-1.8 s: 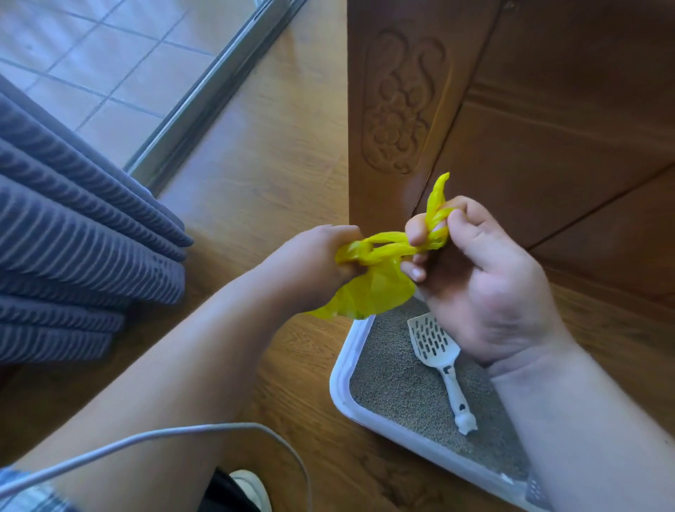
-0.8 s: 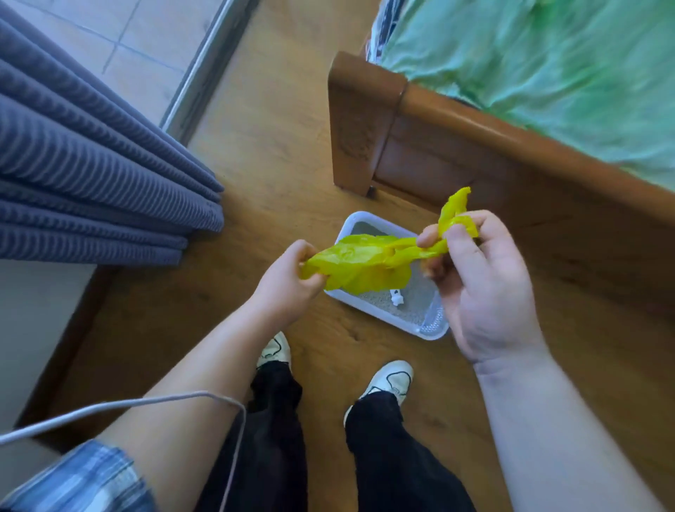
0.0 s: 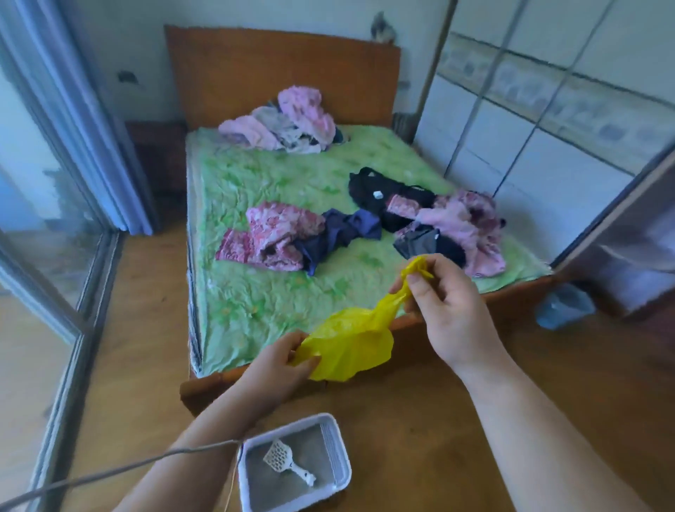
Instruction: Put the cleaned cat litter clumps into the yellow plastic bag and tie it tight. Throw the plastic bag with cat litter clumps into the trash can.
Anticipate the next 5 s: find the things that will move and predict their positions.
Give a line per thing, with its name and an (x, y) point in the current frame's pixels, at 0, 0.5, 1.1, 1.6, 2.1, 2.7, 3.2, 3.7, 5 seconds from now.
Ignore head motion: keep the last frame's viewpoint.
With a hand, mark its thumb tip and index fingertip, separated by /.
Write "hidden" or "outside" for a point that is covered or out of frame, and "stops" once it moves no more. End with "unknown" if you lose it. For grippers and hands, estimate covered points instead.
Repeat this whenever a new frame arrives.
yellow plastic bag: (353, 340) outside outside outside outside outside (655, 225) (591, 264) (617, 263)
left hand: (319, 356)/(317, 350) (552, 314)/(550, 312) outside outside outside (670, 225)/(669, 224) (622, 234)/(624, 233) (581, 264)/(580, 265) (645, 193)/(631, 185)
right hand: (410, 272)/(403, 280) outside outside outside outside outside (672, 225)/(672, 222) (599, 270)/(598, 268) (659, 191)/(647, 184)

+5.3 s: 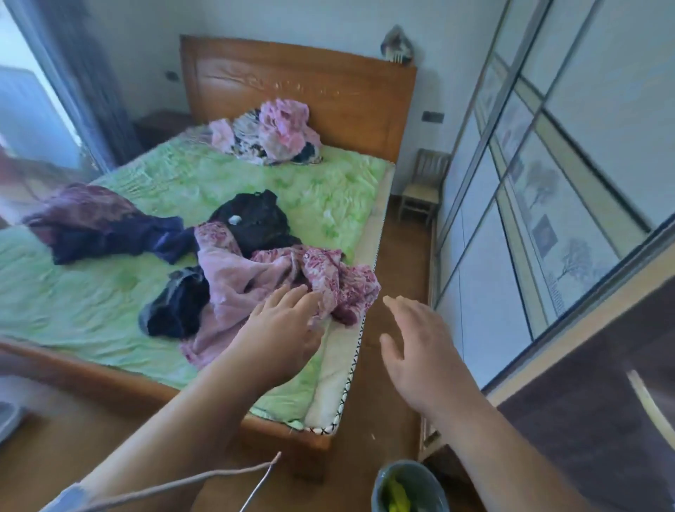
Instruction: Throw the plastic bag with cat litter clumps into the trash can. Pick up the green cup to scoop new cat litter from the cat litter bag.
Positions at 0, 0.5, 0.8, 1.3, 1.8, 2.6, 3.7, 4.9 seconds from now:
left hand: (322, 323)/(321, 285) outside outside outside outside unknown
right hand: (382, 333)/(386, 295) outside outside outside outside outside outside outside

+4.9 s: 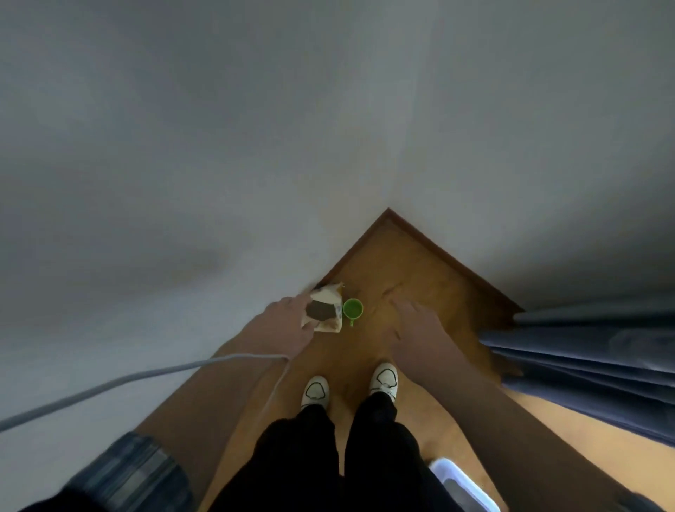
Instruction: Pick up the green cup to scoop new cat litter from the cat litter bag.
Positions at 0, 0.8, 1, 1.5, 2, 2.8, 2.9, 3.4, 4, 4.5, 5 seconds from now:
cream cat litter bag: (323, 309) (323, 309) (323, 309) (315, 310) (311, 323) (340, 275) (364, 272) (652, 356) outside outside (514, 467)
left hand: (316, 316)/(310, 307) (307, 327)/(310, 331) (309, 326)/(306, 329) (300, 320)/(299, 321) (286, 326)/(290, 328) (257, 258)/(261, 272) (276, 245)/(276, 267) outside/(646, 323) outside outside (562, 461)/(551, 455)
right hand: (388, 328)/(389, 303) (350, 325)/(351, 316) (343, 321)/(347, 306) (334, 302)/(336, 302) (335, 308)/(332, 307) (400, 287)/(390, 283) (443, 298)/(426, 300) outside outside outside outside

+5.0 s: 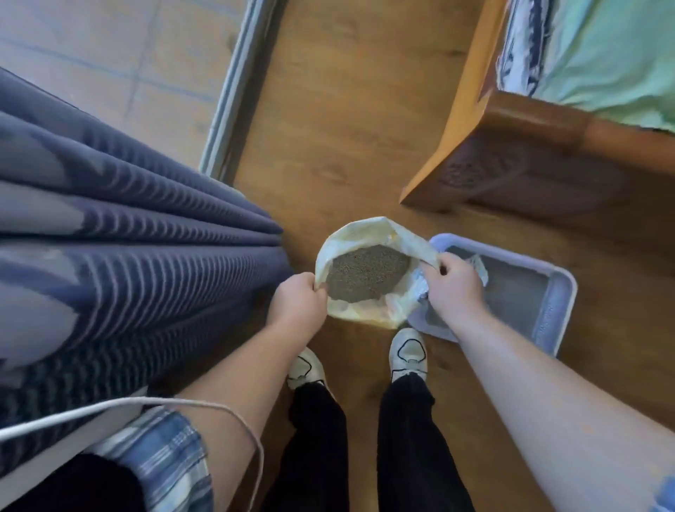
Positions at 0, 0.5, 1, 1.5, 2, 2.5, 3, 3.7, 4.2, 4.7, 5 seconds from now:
cream cat litter bag: (370, 272) (355, 279) (349, 272) stops
green plastic cup: (279, 494) (279, 494) (279, 494) (279, 494) (279, 494) (279, 494) (279, 494) (279, 494) outside outside hidden
left hand: (320, 282)/(319, 298) (317, 295)/(316, 297) (257, 314)/(259, 287) unknown
right hand: (426, 262)/(431, 281) (391, 275)/(396, 282) (439, 307)/(413, 278) unknown

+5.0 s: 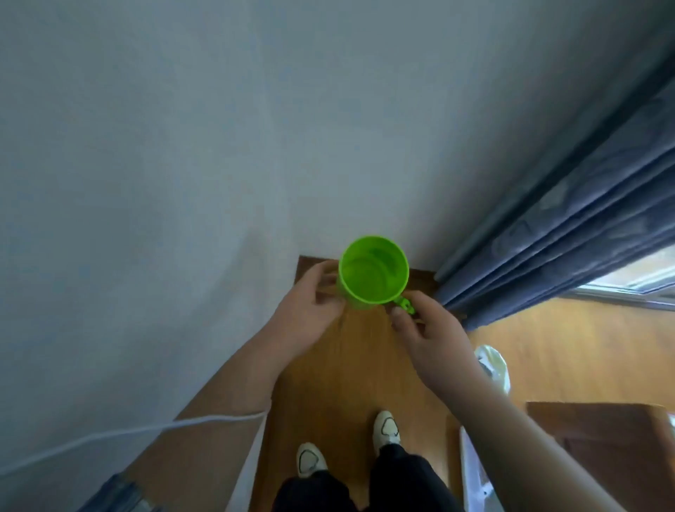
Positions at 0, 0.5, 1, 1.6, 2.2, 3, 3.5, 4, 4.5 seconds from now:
cream cat litter bag: (493, 368) (493, 368) (493, 368) (493, 368) (493, 368) (493, 368) (474, 369) (474, 375) (485, 380)
green plastic cup: (373, 272) outside outside outside (602, 411) (495, 375) (487, 377) (497, 382) (482, 375)
left hand: (350, 299)/(347, 267) (659, 255)/outside outside outside (577, 394)/(600, 401) (479, 352)/(480, 352) (477, 357)/(463, 352) (468, 351)/(464, 348) (470, 354)/(467, 352)
right hand: (390, 309)/(390, 314) outside outside outside (603, 430)/(593, 437) (495, 386)/(487, 391) (490, 384)/(486, 392) (503, 386)/(498, 397) (484, 381)/(482, 382)

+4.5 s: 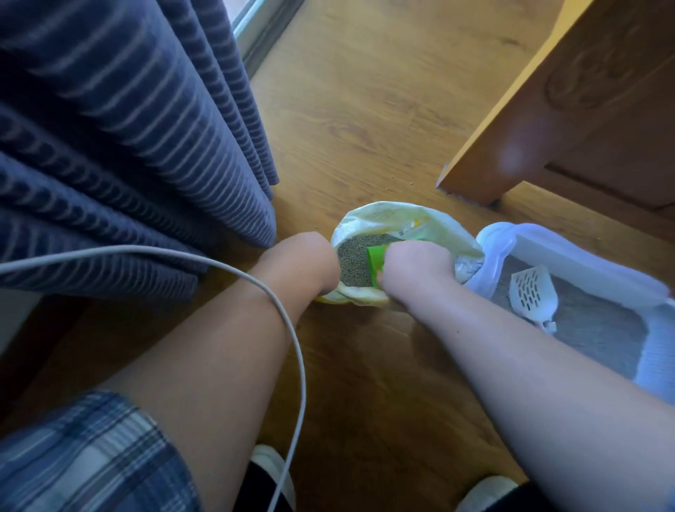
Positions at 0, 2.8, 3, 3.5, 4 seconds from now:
green plastic cup: (378, 265) (641, 291) outside (640, 346) (670, 361)
left hand: (320, 264)/(313, 265) (535, 291)/(547, 253) (534, 305)/(542, 270) (516, 316)/(507, 292) (525, 323)/(520, 300)
right hand: (392, 266)/(394, 273) outside outside (629, 332)/(657, 357) (631, 335)/(671, 349)

